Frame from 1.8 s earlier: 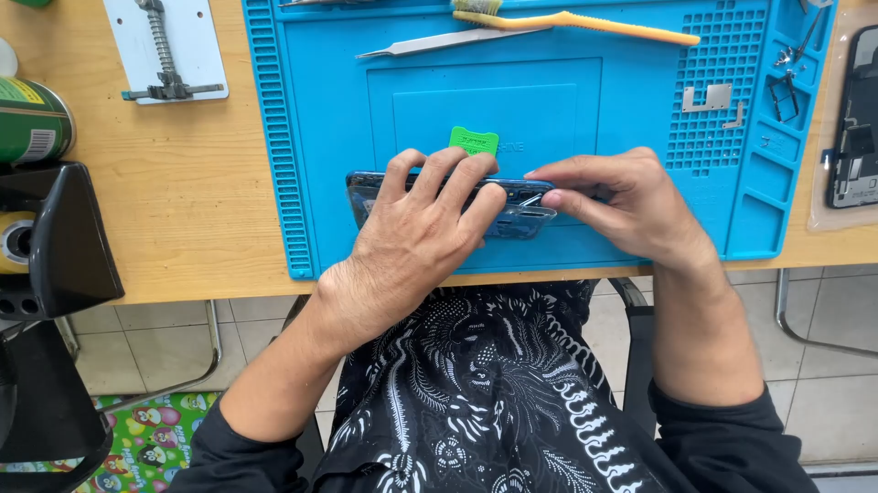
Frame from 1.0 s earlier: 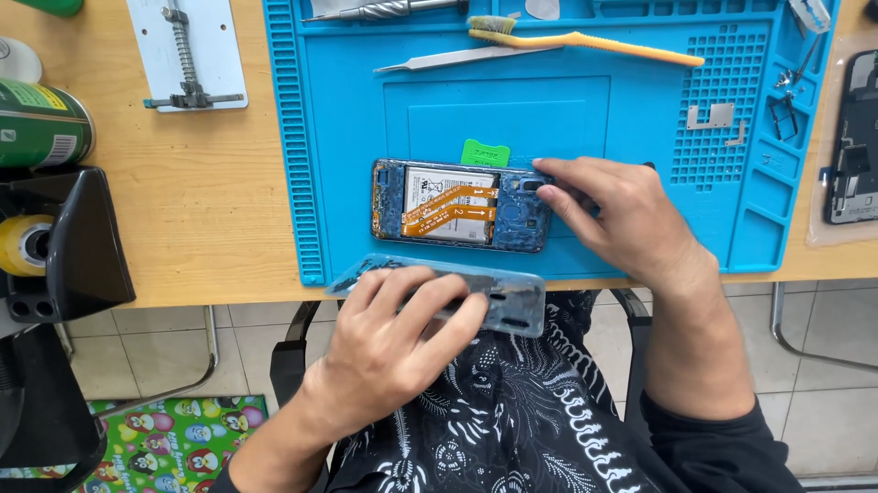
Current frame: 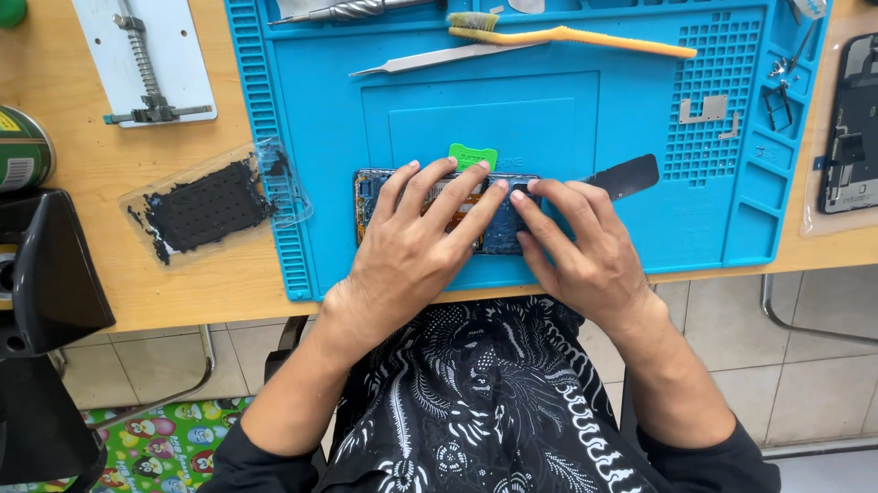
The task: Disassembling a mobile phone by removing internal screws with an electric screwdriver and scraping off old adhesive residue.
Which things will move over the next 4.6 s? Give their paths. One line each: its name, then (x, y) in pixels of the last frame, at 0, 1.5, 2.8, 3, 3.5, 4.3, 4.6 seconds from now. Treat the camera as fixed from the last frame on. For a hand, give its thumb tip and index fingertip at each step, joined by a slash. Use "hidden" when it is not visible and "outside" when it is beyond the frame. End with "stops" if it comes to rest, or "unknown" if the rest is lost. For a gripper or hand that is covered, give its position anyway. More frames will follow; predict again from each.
opened blue smartphone: (446, 212) (453, 211) (433, 258) (432, 261) (429, 245) stops
green-handled scraper blade: (473, 157) (473, 157) (473, 157) (479, 168) (611, 184) (627, 222) (620, 222)
left hand: (475, 209)/(505, 185) (484, 247)/(470, 164) (458, 277)/(458, 230) (451, 273)/(456, 230) (480, 294)/(441, 179) (475, 179)/(426, 86) (467, 183)/(442, 91)
right hand: (524, 227)/(517, 194) (557, 219)/(556, 186) (483, 179)/(455, 143) (472, 186)/(464, 157) (604, 185)/(630, 209) (623, 225)/(653, 241) (619, 225)/(652, 240)

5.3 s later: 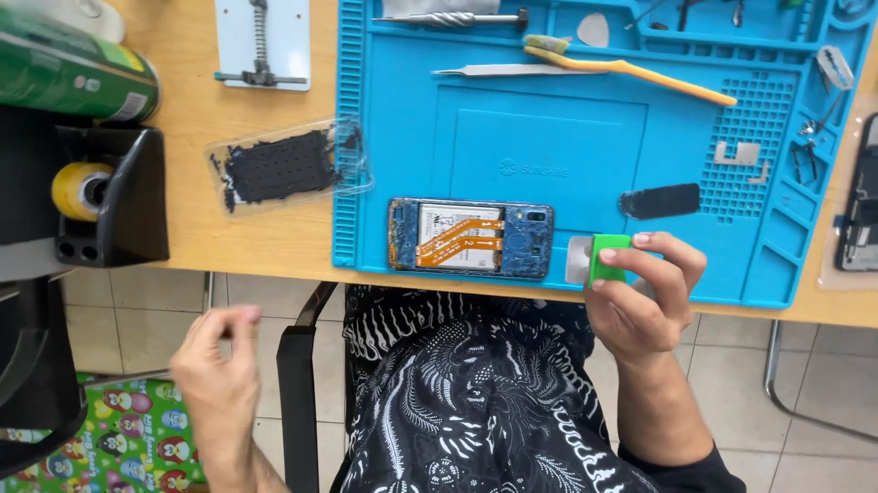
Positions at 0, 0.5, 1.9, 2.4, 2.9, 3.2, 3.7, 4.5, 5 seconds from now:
opened blue smartphone: (471, 238) (471, 238) (471, 238) (471, 238) (464, 234) (460, 239) (454, 172) (466, 170) (463, 170)
clear phone back cover with black patch: (288, 166) (288, 166) (365, 258) (293, 291) (213, 232) (220, 219) (232, 219) (221, 209) (224, 209)
green-handled scraper blade: (598, 260) (344, 228) (271, 223) stops
left hand: (248, 312)/(261, 314) (292, 239)/(299, 215) (356, 271)/(346, 220) (268, 310)/(244, 264) (189, 239)/(160, 200) (198, 226)/(180, 184) (218, 227)/(191, 181) (232, 218)/(193, 185) (235, 215)/(197, 185)
right hand: (594, 268)/(597, 284) (520, 289)/(523, 295) (528, 302)/(529, 300) (525, 303)/(529, 295) (479, 281)/(482, 212) (462, 285)/(453, 216) (461, 207)/(446, 139) (486, 223)/(511, 127) (486, 223)/(496, 127)

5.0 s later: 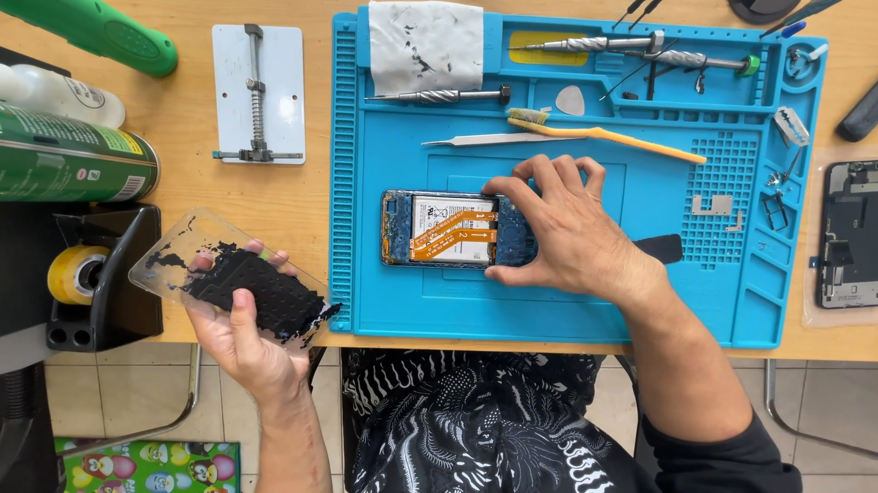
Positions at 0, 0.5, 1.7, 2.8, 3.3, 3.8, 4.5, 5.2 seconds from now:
clear phone back cover with black patch: (233, 281) (230, 279) (224, 305) (369, 62) (269, 52) (278, 68) (271, 72) (284, 73)
green electric rotary tool: (93, 29) (93, 29) (93, 29) (582, 146) (550, 180) (547, 181) stops
left hand: (246, 289)/(209, 261) (244, 290)/(208, 263) (221, 317)/(197, 266) (322, 46)/outside (211, 56)/outside (237, 65)/(321, 3) (239, 67)/(331, 31) (250, 71)/outside
right hand: (487, 279)/(491, 191) (496, 283)/(522, 189) (205, 106)/outside (541, 178)/(570, 106) (508, 195)/(522, 134) (504, 197)/(517, 138) stops

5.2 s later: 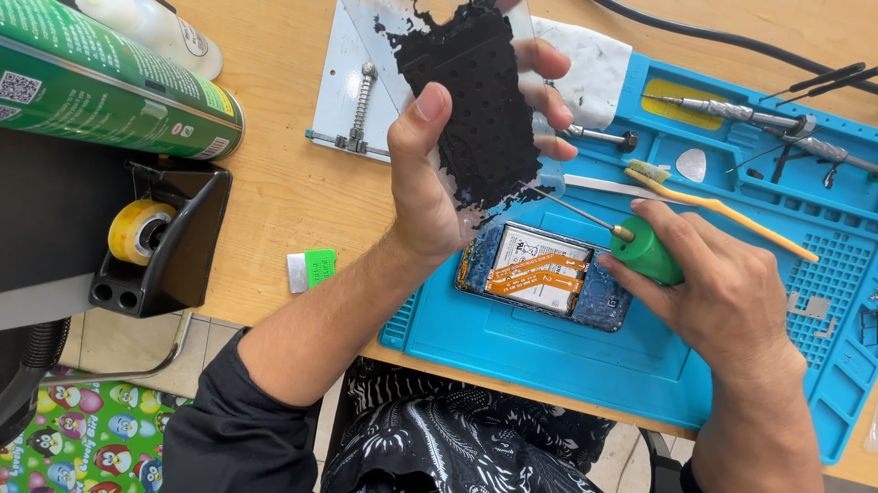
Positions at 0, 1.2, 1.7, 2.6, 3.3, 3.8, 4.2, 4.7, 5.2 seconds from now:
clear phone back cover with black patch: (461, 93) (463, 98) (458, 98) (457, 98) (458, 99) (460, 100) (445, 94) (421, 95) (376, 173)
green electric rotary tool: (648, 251) (628, 255) (626, 256) (611, 261) (605, 265) (601, 268) (599, 268) (597, 270) (625, 323)
left hand: (441, 88)/(519, 17) (446, 96)/(524, 22) (445, 92)/(537, 70) (438, 93)/(538, 72) (439, 92)/(539, 78) (442, 91)/(542, 77) (418, 83)/(525, 64) (370, 95)/(485, 43) (320, 216)/(419, 33)
right hand: (604, 256)/(637, 205) (588, 266)/(619, 213) (585, 267)/(617, 219) (573, 274)/(602, 221) (569, 274)/(596, 224) (564, 277)/(592, 226) (563, 281)/(590, 229) (560, 281)/(587, 227) (580, 333)/(607, 279)

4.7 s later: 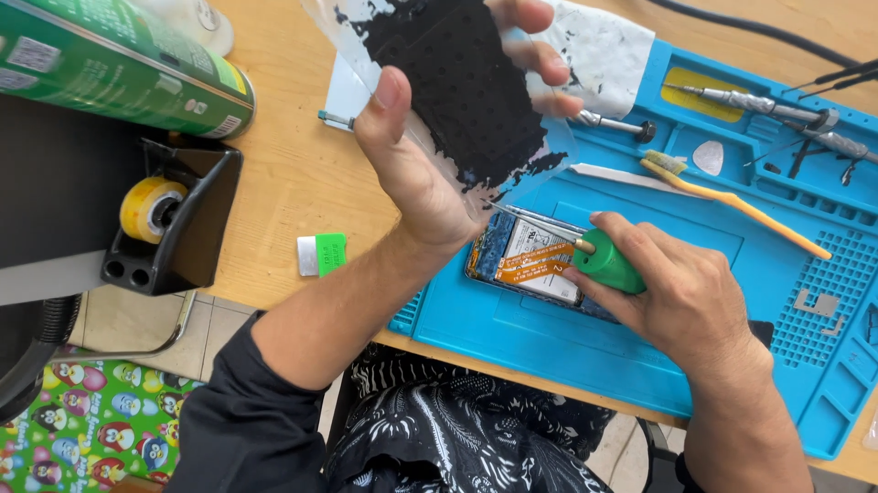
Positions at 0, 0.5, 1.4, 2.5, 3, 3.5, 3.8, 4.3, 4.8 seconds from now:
clear phone back cover with black patch: (446, 75) (401, 154) (424, 268) (412, 261) (415, 255) (450, 254) (456, 256) (453, 251) (456, 259)
green electric rotary tool: (609, 262) (633, 308) (634, 380) (619, 383) (617, 381) (616, 384) (616, 383) (599, 388) (598, 386)
left hand: (394, 74)/(514, 22) (345, 196)/(450, 9) (365, 321)/(477, 137) (367, 310)/(467, 137) (369, 297)/(468, 135) (407, 275)/(524, 142) (403, 279)/(529, 145) (383, 277)/(525, 143) (383, 298)/(533, 147)
right hand: (570, 272)/(600, 218) (589, 325)/(620, 271) (587, 383)/(622, 338) (579, 388)/(608, 344) (576, 387)/(606, 344) (575, 385)/(607, 345) (578, 383)/(607, 344) (560, 393)/(589, 346) (556, 389)/(584, 344)

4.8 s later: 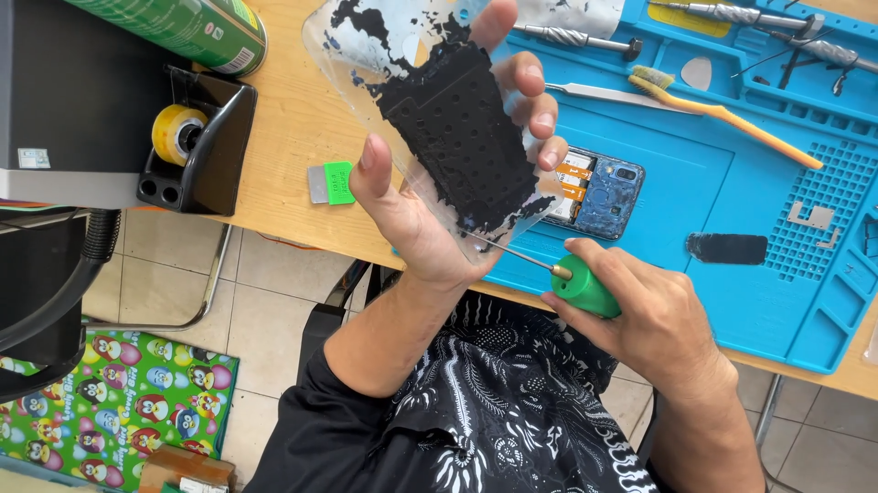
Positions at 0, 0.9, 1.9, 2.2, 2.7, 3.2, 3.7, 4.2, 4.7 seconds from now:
clear phone back cover with black patch: (436, 116) (422, 116) (402, 176) (362, 218) (583, 171) (635, 154) (576, 227) (484, 246) (287, 265)
green electric rotary tool: (586, 286) (575, 289) (532, 309) (547, 316) (620, 306) (600, 314) (584, 365) (510, 373) (437, 380)
left hand: (371, 139)/(503, 15) (352, 151)/(483, 19) (307, 262)/(364, 22) (248, 182)/(353, 51) (517, 141)/(555, 83) (560, 232)/(543, 247) (295, 300)/(285, 325) (340, 256)/(340, 251) (327, 288)/(320, 223)
right hand: (548, 295)/(572, 246) (538, 303)/(562, 249) (497, 332)/(512, 276) (513, 343)/(528, 280) (626, 323)/(614, 253) (561, 328)/(609, 248) (595, 379)/(604, 327) (515, 376)/(521, 293) (412, 411)/(402, 339)

